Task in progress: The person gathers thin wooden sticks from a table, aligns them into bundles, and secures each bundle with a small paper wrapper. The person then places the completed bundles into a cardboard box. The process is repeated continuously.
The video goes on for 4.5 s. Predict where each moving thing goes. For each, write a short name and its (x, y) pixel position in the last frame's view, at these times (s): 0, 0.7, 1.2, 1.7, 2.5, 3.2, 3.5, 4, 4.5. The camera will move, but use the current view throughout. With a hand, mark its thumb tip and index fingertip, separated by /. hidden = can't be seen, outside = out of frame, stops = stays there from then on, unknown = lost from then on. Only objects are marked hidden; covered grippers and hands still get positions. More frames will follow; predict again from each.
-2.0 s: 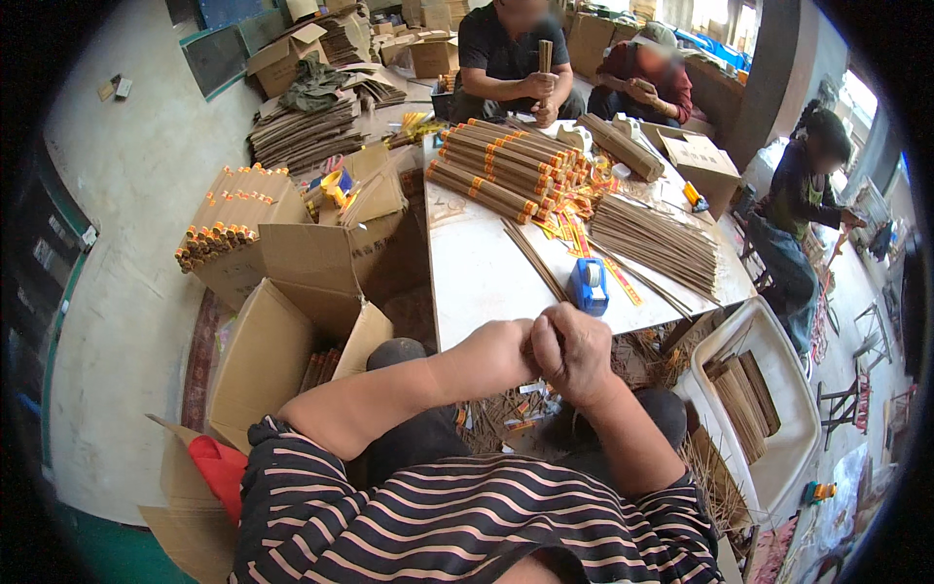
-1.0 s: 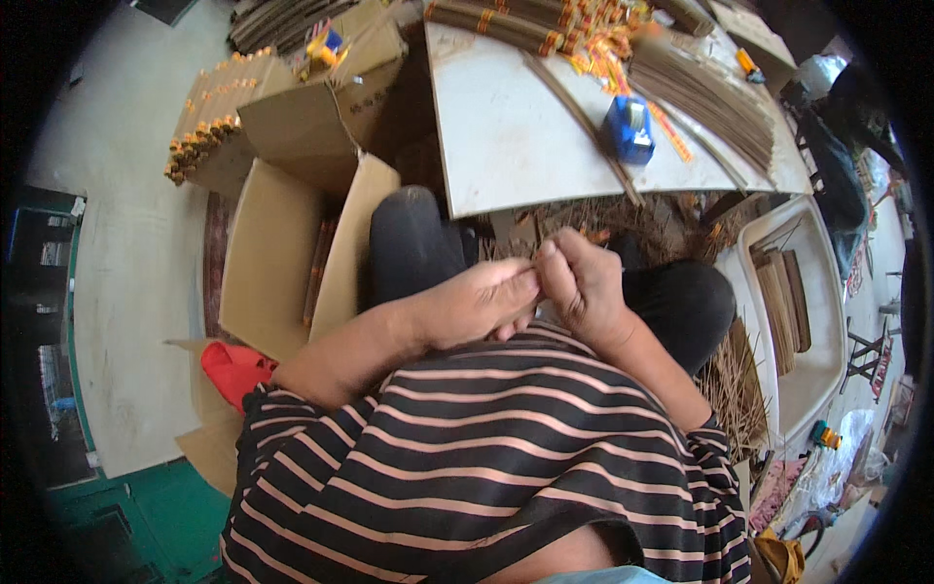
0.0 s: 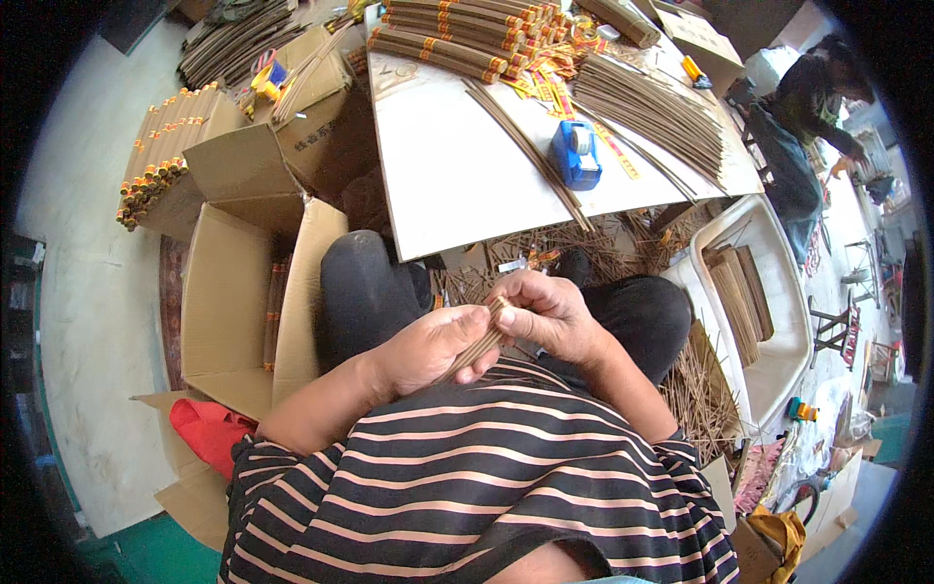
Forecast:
bundle of thin wooden sticks: (476, 347) (474, 295) (464, 247) (467, 233) (452, 222) (461, 231) (465, 235) (478, 242) (467, 235)
red and yellow paper wrapper: hidden hidden hidden hidden (565, 110) (583, 81) (600, 99) (610, 150) (574, 171)
left hand: (485, 306)/(504, 343) (480, 270)/(491, 312) (467, 222)/(480, 263) (467, 208)/(482, 249) (451, 195)/(470, 237) unknown
right hand: (498, 315)/(493, 310) (624, 149)/(627, 153) (618, 166)/(628, 164) (620, 166)/(625, 164) (569, 121)/(586, 120) (588, 81)/(594, 98) (608, 103)/(608, 118) (615, 152)/(610, 162) (585, 165)/(580, 178)

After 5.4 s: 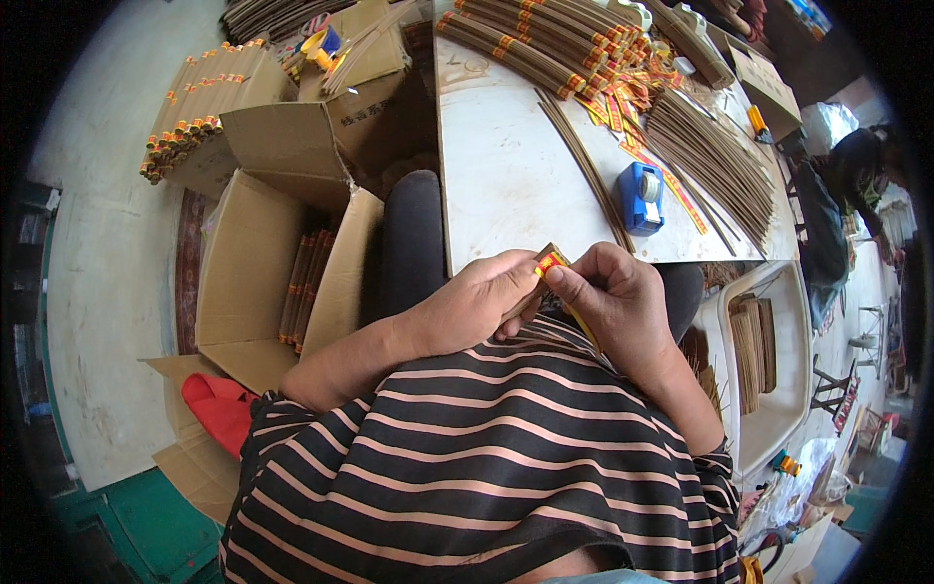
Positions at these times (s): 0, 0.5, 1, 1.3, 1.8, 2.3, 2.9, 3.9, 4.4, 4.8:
bundle of thin wooden sticks: (522, 299) (528, 297) (527, 302) (528, 298) (542, 288) (562, 271) (578, 293) (569, 326) (554, 338) (564, 325)
red and yellow paper wrapper: (558, 277) (565, 279) (562, 275) (561, 268) (573, 265) (581, 261) (592, 275) (592, 311) (596, 338) (600, 318)
left hand: (532, 259)/(554, 283) (545, 259)/(555, 294) (541, 260)/(551, 297) (545, 255)/(554, 292) (557, 258)/(564, 292) (573, 267)/(571, 277) (596, 295)/(562, 226) (592, 311)/(580, 257) (579, 286)/(596, 270) (590, 294)/(599, 265)
right hand: (553, 273)/(569, 283) (553, 275)/(572, 286) (554, 281)/(572, 290) (553, 279)/(572, 284) (561, 281)/(580, 281) (580, 280)/(586, 278) (594, 306)/(586, 291) (604, 317)/(590, 302) (610, 341)/(595, 328) (621, 327)/(605, 319)

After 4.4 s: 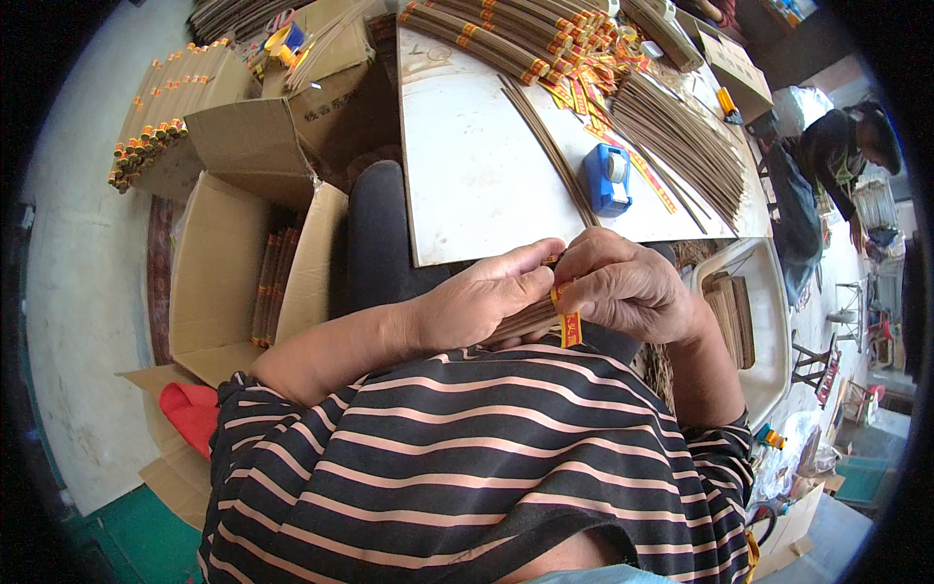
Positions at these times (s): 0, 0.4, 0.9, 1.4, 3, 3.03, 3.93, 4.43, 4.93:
bundle of thin wooden sticks: (522, 321) (532, 307) (505, 271) (502, 282) (549, 253) (544, 246) (537, 199) stops
red and yellow paper wrapper: (566, 318) (568, 298) (532, 235) (536, 246) (563, 243) (559, 234) (621, 132) stops
left hand: (545, 267)/(563, 251) (557, 274)/(566, 245) (526, 240)/(526, 228) (525, 235)/(541, 249) (560, 238)/(566, 260) (561, 226)/(562, 247) (622, 129)/(621, 144) (620, 126)/(619, 146) (620, 121)/(619, 139)
right hand: (580, 320)/(564, 308) (591, 305)/(574, 298) (532, 253)/(539, 260) (539, 263)/(544, 264) (595, 226)/(588, 211) (615, 205)/(605, 196) (614, 190)/(615, 196) (621, 213)/(619, 217) (632, 213)/(627, 219)

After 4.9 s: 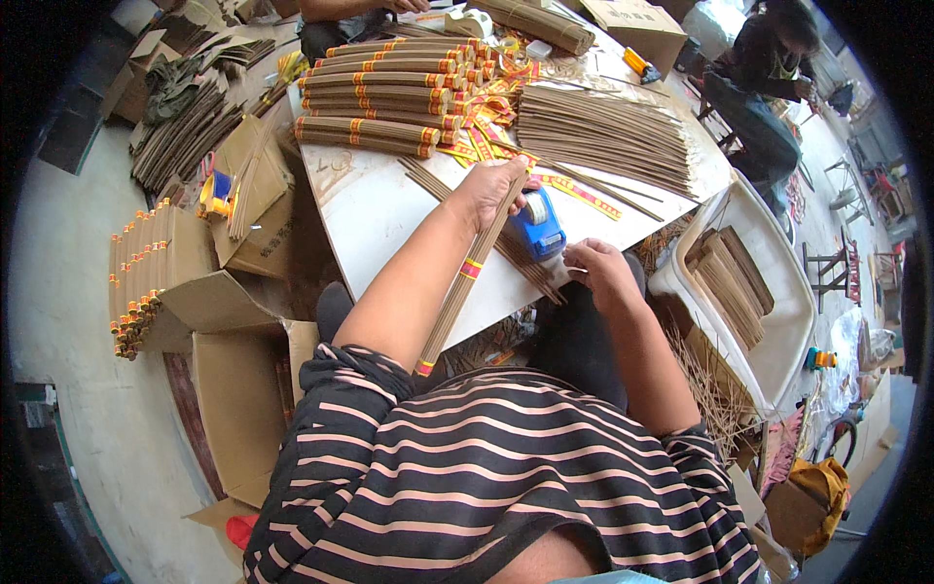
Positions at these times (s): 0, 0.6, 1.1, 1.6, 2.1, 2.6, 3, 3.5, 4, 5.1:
bundle of thin wooden sticks: (471, 269) (419, 357) (415, 378) (416, 384) (423, 396) (425, 402) (431, 406) (430, 410) (434, 404) (409, 384)
red and yellow paper wrapper: (525, 159) (504, 229) (498, 252) (497, 255) (495, 266) (500, 273) (504, 284) (504, 285) (501, 287) (453, 270)
blue tape dispenser: (537, 223) (520, 249) stops
left hand: (523, 155)/(532, 173) (497, 233)/(514, 255) (491, 256)/(509, 275) (491, 260)/(512, 283) (480, 267)/(504, 287) (481, 270)/(502, 298) (477, 275)/(506, 299) (476, 281)/(512, 313) (468, 258)/(510, 304) (411, 247)/(465, 310)
right hand: (570, 245)/(569, 252) (525, 258)/(528, 263) (510, 280)/(527, 276) (503, 277)/(529, 276) (500, 289)/(531, 278) (503, 294)/(535, 275) (506, 310)/(515, 273) (509, 317)/(516, 277) (510, 305)/(511, 278) (500, 248)/(483, 226)

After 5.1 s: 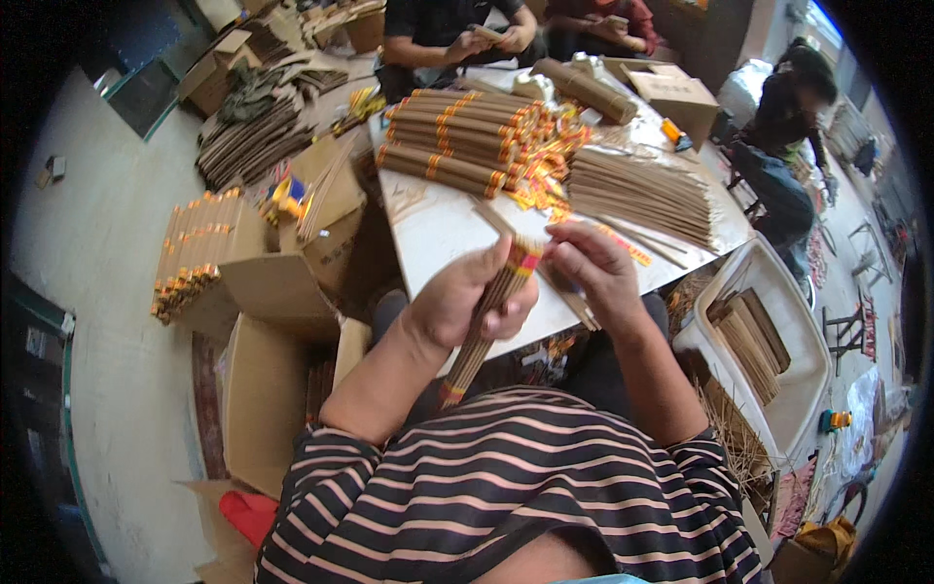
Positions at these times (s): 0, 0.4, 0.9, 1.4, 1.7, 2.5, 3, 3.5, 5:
bundle of thin wooden sticks: (476, 343) (477, 345) (469, 259) (482, 288) (484, 303) (461, 296) (429, 275) (401, 279) (324, 288)
red and yellow paper wrapper: (525, 255) (529, 260) (454, 212) (426, 208) (392, 212) (346, 189) (329, 167) (301, 203) (213, 208)
left hand: (497, 235)/(529, 289) (497, 230)/(539, 281) (458, 226)/(473, 193) (410, 216)/(449, 199) (417, 194)/(420, 216) (360, 166)/(373, 197) (395, 213)/(416, 232) (383, 229)/(392, 254) (290, 262)/(308, 265)
right hand: (556, 255)/(544, 240) (534, 280)/(525, 238) (561, 255)/(548, 254) (482, 345)/(485, 319) (483, 340)/(495, 328) (478, 347)/(494, 346) (458, 332)/(470, 328) (443, 354)/(465, 350) (399, 373)/(417, 340)

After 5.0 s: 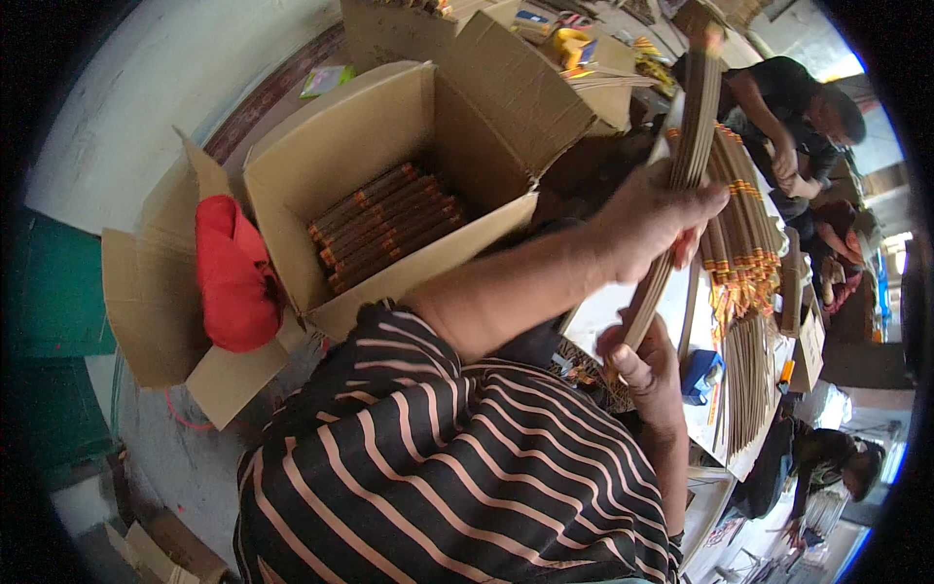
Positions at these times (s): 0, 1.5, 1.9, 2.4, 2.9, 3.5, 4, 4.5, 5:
bundle of thin wooden sticks: (674, 219) (383, 209) hidden hidden hidden hidden hidden hidden hidden
left hand: (722, 192)/(707, 203) (385, 217)/(386, 221) (485, 179)/(484, 171) (554, 258)/(558, 242) (558, 259)/(561, 244) (560, 258)/(564, 244) (558, 261)/(562, 250) (563, 264)/(569, 256) (582, 257)/(589, 248)
right hand: (624, 344)/(630, 319) (707, 410)/(705, 407) (713, 405)/(718, 404) (717, 404)/(717, 402) (709, 408)/(713, 405) (703, 386)/(706, 384) (702, 388)/(706, 385) (716, 359)/(728, 346) (711, 305)/(731, 296)

